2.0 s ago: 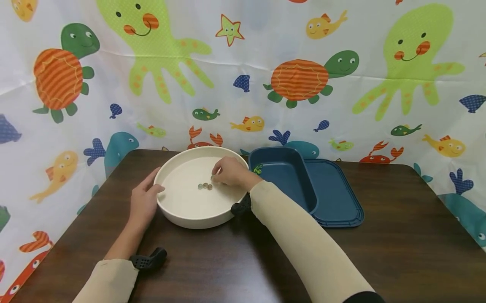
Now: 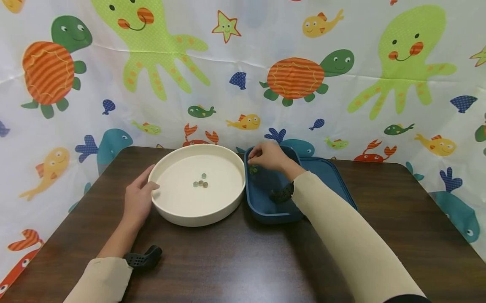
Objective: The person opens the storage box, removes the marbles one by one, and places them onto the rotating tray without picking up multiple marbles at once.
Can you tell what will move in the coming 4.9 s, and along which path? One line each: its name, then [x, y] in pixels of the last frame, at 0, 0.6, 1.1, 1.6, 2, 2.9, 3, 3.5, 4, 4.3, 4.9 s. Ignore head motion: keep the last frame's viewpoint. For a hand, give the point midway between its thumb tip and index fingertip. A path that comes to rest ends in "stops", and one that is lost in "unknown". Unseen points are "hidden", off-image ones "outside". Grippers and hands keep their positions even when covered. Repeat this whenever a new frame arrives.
reddish brown glass marble: [249, 162] [217, 166] [209, 181] stops
green glass marble: hidden hidden hidden hidden hidden hidden hidden hidden hidden [255, 166] [236, 156]
right hand: [234, 162] [203, 166] [196, 181] [211, 162] [236, 161] [237, 169] [236, 169] [236, 168] [236, 169] [238, 166] [221, 160]

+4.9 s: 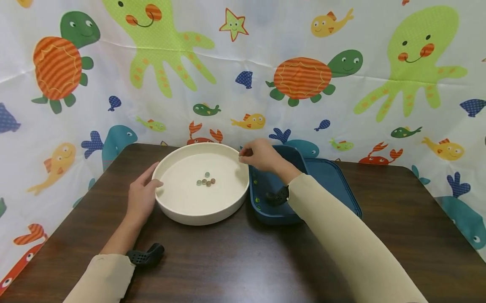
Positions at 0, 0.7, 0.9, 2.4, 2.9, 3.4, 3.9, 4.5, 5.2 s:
green glass marble: [241, 156] [215, 172] [214, 175] [216, 184] stops
clear greenish glass marble: hidden hidden hidden [255, 171] [256, 162] [234, 158] [214, 168] [213, 176] [213, 174]
right hand: [225, 159] [203, 170] [202, 174] [241, 171] [241, 163] [219, 160] [199, 169] [199, 176] [229, 165]

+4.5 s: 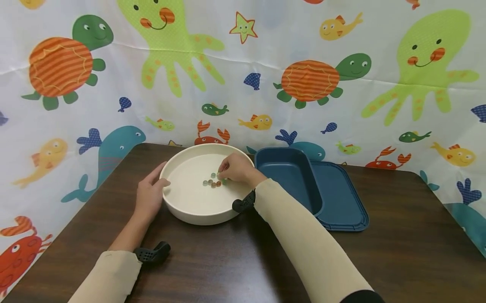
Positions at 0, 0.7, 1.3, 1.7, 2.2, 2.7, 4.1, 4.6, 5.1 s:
yellow-green glass marble: [262, 200] [262, 200] [262, 200] [262, 198] [263, 190] [243, 178] [206, 190] stops
right hand: [205, 175] [235, 165] [247, 195] [248, 198] [247, 190] [228, 180] [193, 190] [218, 165] [247, 169]

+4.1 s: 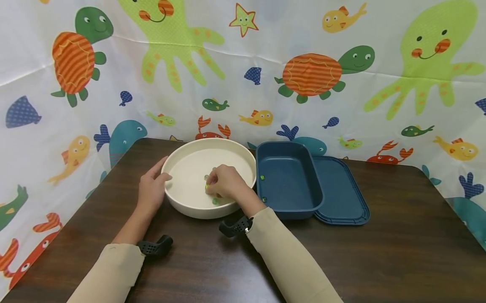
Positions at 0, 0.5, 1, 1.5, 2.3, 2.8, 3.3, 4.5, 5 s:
yellow-green glass marble: [262, 177] [262, 177] [262, 177] [262, 177] [262, 176] [264, 165] [239, 162] [220, 186] [220, 186]
right hand: [194, 187] [219, 161] [248, 166] [248, 167] [247, 175] [247, 165] [227, 161] [211, 166] [250, 187]

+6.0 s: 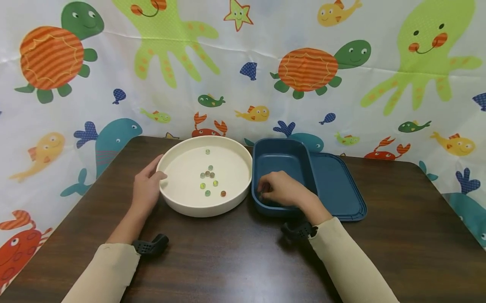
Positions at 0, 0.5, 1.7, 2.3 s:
dark green glass marble: [260, 197] [256, 176] [217, 178] [216, 180]
right hand: [245, 193] [239, 179] [204, 180] [218, 175]

